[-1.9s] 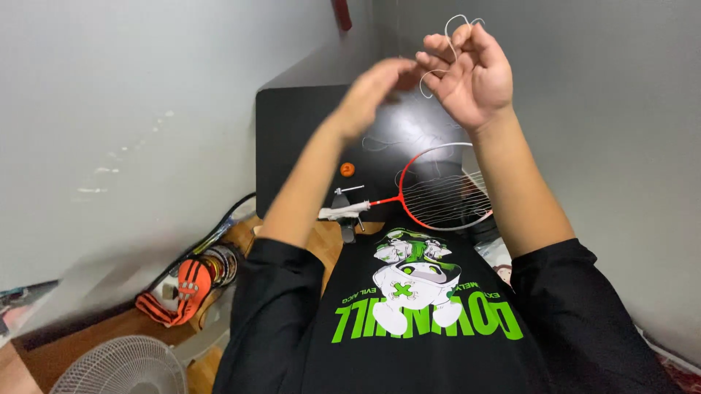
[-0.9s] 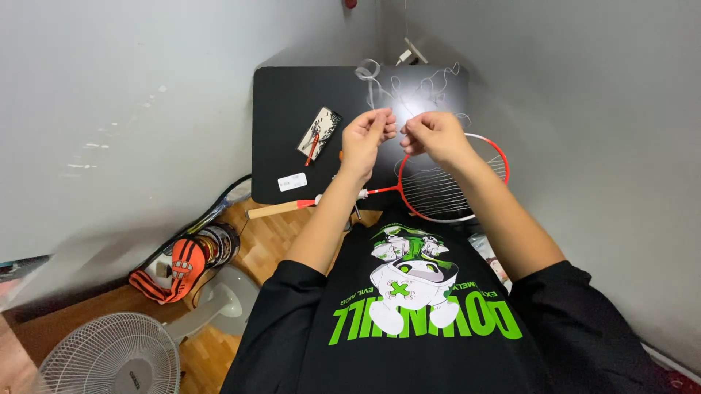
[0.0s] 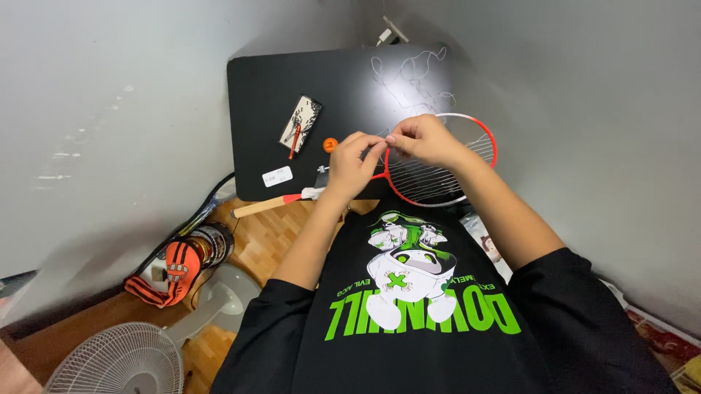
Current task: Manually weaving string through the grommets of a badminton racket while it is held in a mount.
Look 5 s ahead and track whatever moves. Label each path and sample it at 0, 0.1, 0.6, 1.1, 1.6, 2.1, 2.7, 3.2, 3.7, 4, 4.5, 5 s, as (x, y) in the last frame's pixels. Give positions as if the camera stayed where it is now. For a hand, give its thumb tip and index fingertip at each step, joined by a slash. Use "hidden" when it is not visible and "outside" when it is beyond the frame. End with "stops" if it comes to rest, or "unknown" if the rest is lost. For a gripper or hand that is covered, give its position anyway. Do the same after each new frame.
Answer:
left hand: (384, 145)/(384, 140) (381, 145)/(380, 143) (381, 151)/(377, 147) stops

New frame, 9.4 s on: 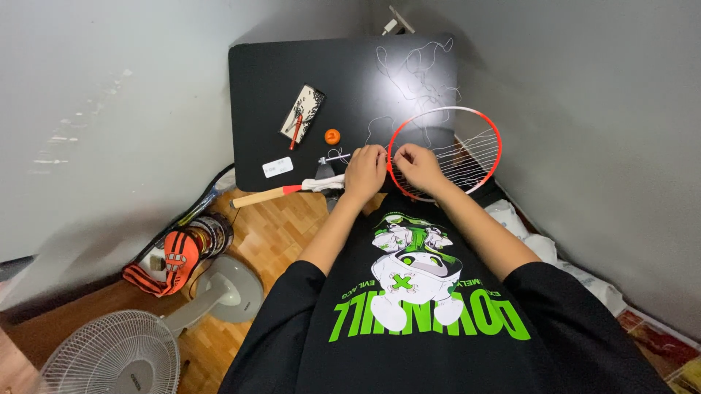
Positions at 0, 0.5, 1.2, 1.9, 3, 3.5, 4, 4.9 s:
right hand: (396, 158)/(397, 160) (396, 159)/(397, 160) (395, 158)/(396, 161) (396, 157)/(397, 158) (395, 161)/(395, 156) (403, 152)/(401, 154) stops

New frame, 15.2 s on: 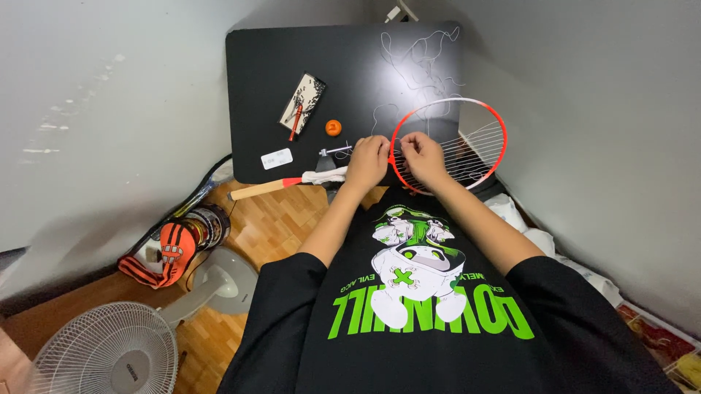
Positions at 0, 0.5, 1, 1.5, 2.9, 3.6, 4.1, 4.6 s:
white racket string: (421, 80) (422, 79) (428, 81) (453, 73) (481, 84) (429, 86) (420, 83) (429, 81)
left hand: (386, 145)/(386, 145) (384, 143)/(385, 142) (382, 158)/(381, 157) (376, 185)/(374, 182) (420, 204)/(421, 207) (415, 213)/(412, 217) (410, 193)/(410, 198) (412, 191)/(410, 186)
right hand: (403, 143)/(400, 143) (403, 142)/(401, 143) (389, 159)/(391, 154) (383, 186)/(386, 178) (437, 198)/(421, 209) (421, 208)/(424, 218) (421, 191)/(416, 195) (416, 184)/(417, 189)

